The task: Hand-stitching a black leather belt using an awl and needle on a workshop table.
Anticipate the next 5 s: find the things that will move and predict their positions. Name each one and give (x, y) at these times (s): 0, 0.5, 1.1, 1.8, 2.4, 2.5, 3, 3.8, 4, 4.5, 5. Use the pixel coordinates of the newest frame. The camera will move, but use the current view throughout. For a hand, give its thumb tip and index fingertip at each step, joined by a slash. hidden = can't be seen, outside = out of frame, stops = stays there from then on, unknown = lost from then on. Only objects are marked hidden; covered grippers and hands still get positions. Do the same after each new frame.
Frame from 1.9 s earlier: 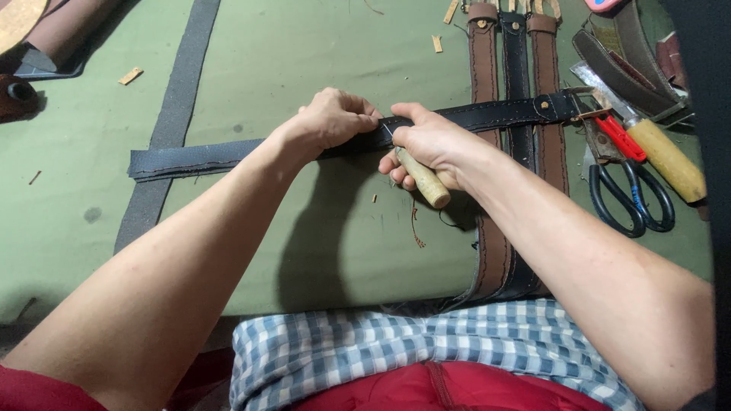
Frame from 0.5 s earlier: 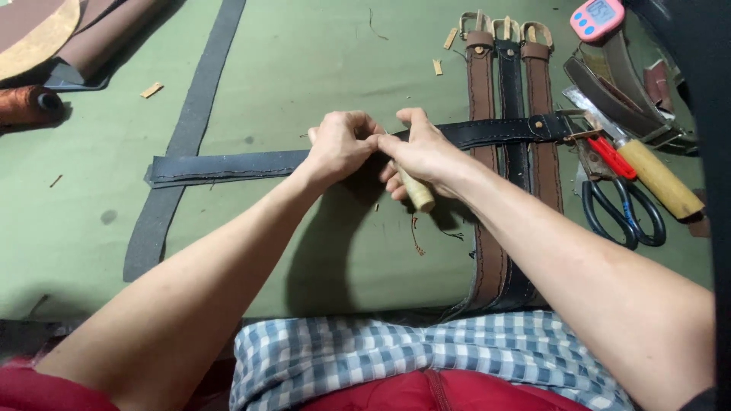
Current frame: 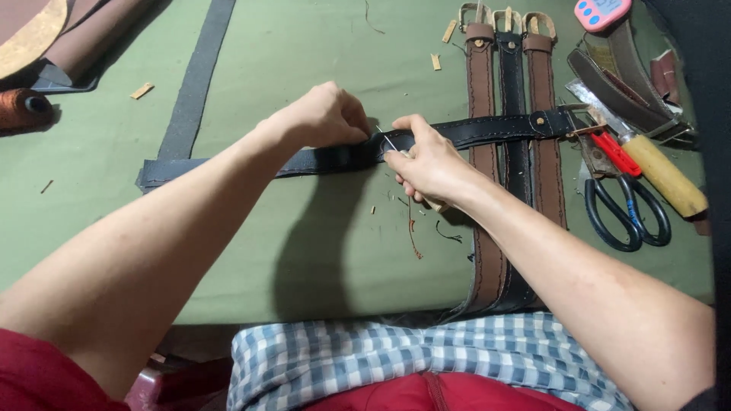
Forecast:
left hand: (365, 142)/(368, 132) (374, 112)/(372, 118) (364, 125)/(360, 129) (364, 121)/(362, 123) (365, 123)/(379, 123) (357, 118)/(369, 118) (375, 133)/(368, 137) (384, 105)/(376, 109) (378, 103)/(373, 102) (382, 133)/(378, 128) (375, 130)/(375, 128)

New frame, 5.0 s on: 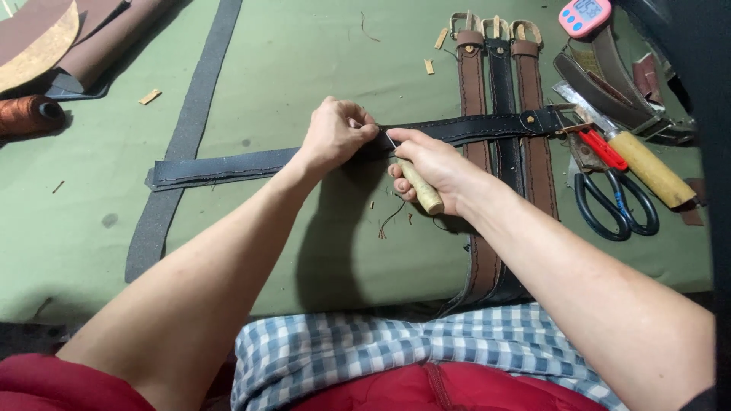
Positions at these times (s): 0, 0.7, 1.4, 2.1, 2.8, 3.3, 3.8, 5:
wooden-handled stitching awl: (418, 184) (431, 175) (413, 185) (414, 189) (419, 182) (414, 183) stops
dark brown stitching thread: (400, 205) (398, 175) (402, 205) stops
left hand: (374, 132)/(373, 130) (324, 101)/(332, 98) (376, 132)/(372, 132) (378, 132)/(373, 130) (375, 132)/(372, 134) (366, 118)/(369, 119) (356, 131)/(364, 126) (358, 121)/(365, 121)
right hand: (400, 152)/(390, 133) (416, 138)/(410, 119) (390, 138)/(400, 125) (394, 154)/(396, 127) (395, 146)/(392, 128) (384, 140)/(399, 122) (389, 151)/(400, 121) (380, 158)/(399, 116)

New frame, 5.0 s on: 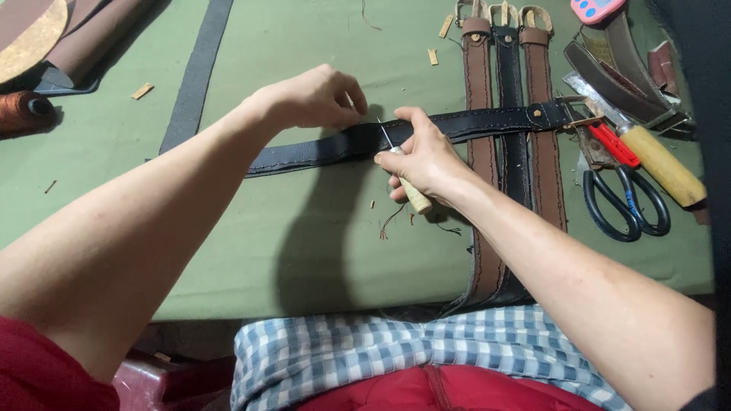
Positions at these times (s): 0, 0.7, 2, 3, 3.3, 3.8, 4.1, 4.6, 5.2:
left hand: (355, 117)/(363, 116) (379, 133)/(373, 131) (364, 111)/(362, 110) (357, 107)/(358, 111) (352, 101)/(351, 92) (347, 89)/(351, 85) (351, 81)/(361, 84) (368, 119)/(371, 120) (370, 125)/(366, 125)
right hand: (378, 157)/(398, 112) (388, 153)/(398, 108) (387, 163)/(392, 119) (384, 164)/(390, 120) (384, 164)/(390, 119) (382, 162)/(388, 118) (384, 157)/(391, 119) (388, 158)/(393, 120) (387, 163)/(383, 132)

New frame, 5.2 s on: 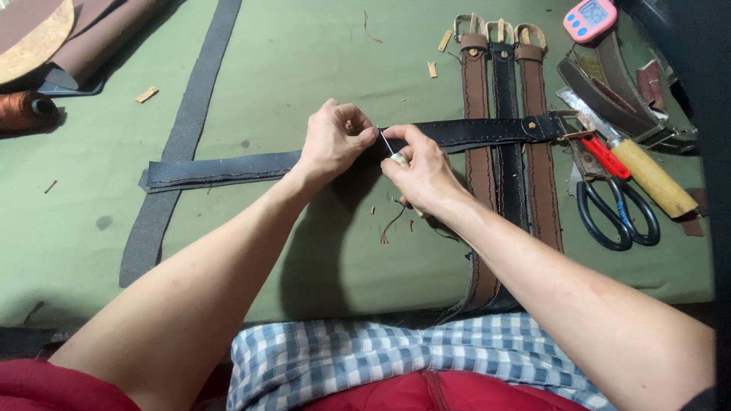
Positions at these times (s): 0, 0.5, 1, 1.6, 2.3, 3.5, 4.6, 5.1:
wooden-handled stitching awl: (411, 186) (414, 180) (416, 191) (418, 179) (419, 176) (451, 181) (609, 143) (609, 143)
dark brown stitching thread: (403, 208) (403, 205) (402, 206) (399, 199) (398, 193) (400, 192) (398, 190) (399, 184)
right hand: (391, 169)/(387, 139) (389, 156)/(384, 132) (389, 165)/(387, 131) (401, 154)/(383, 126) (402, 150)/(392, 118) (423, 165)/(411, 132) (390, 140)/(392, 125) (382, 136)/(388, 138)

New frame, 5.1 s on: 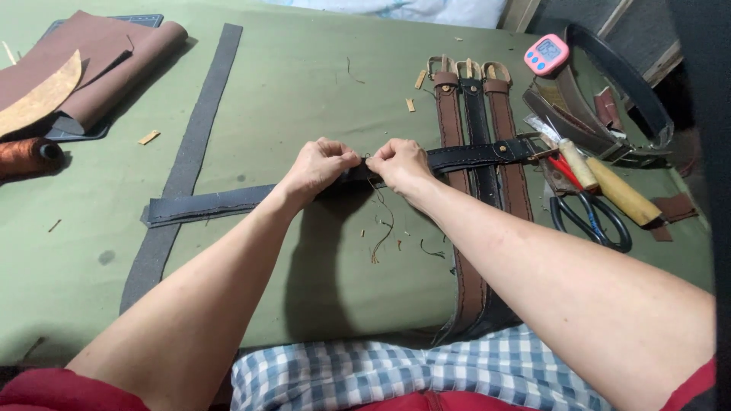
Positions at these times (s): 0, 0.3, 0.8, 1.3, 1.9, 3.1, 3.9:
right hand: (367, 165)/(373, 167) (372, 161)/(374, 167) (372, 162)/(371, 164) (376, 158)/(374, 158) (369, 168)/(373, 166) (371, 158)/(374, 158) (363, 181)/(367, 173)

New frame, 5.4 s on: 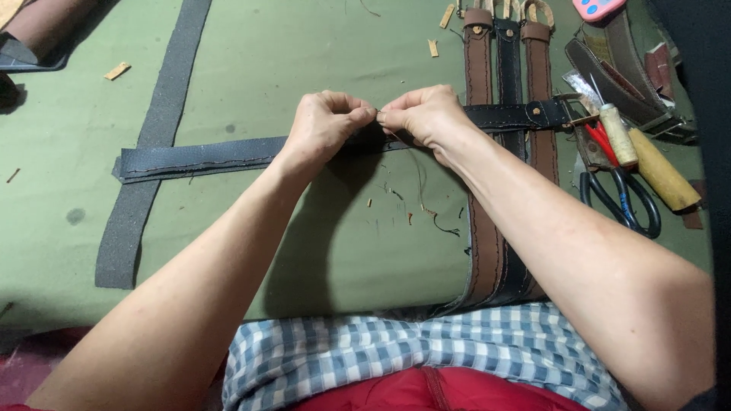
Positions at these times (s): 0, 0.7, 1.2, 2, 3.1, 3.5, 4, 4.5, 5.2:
dark brown stitching thread: (418, 168) (387, 175) (387, 174) (384, 171) (386, 171) (388, 170) stops
left hand: (374, 118)/(372, 116) (356, 123)/(378, 108) (376, 121)/(375, 115) (373, 117)/(370, 113) (373, 114)/(373, 115) (379, 117)/(376, 115) (375, 120)/(373, 114) (373, 121)/(374, 117) (380, 115)/(375, 123)

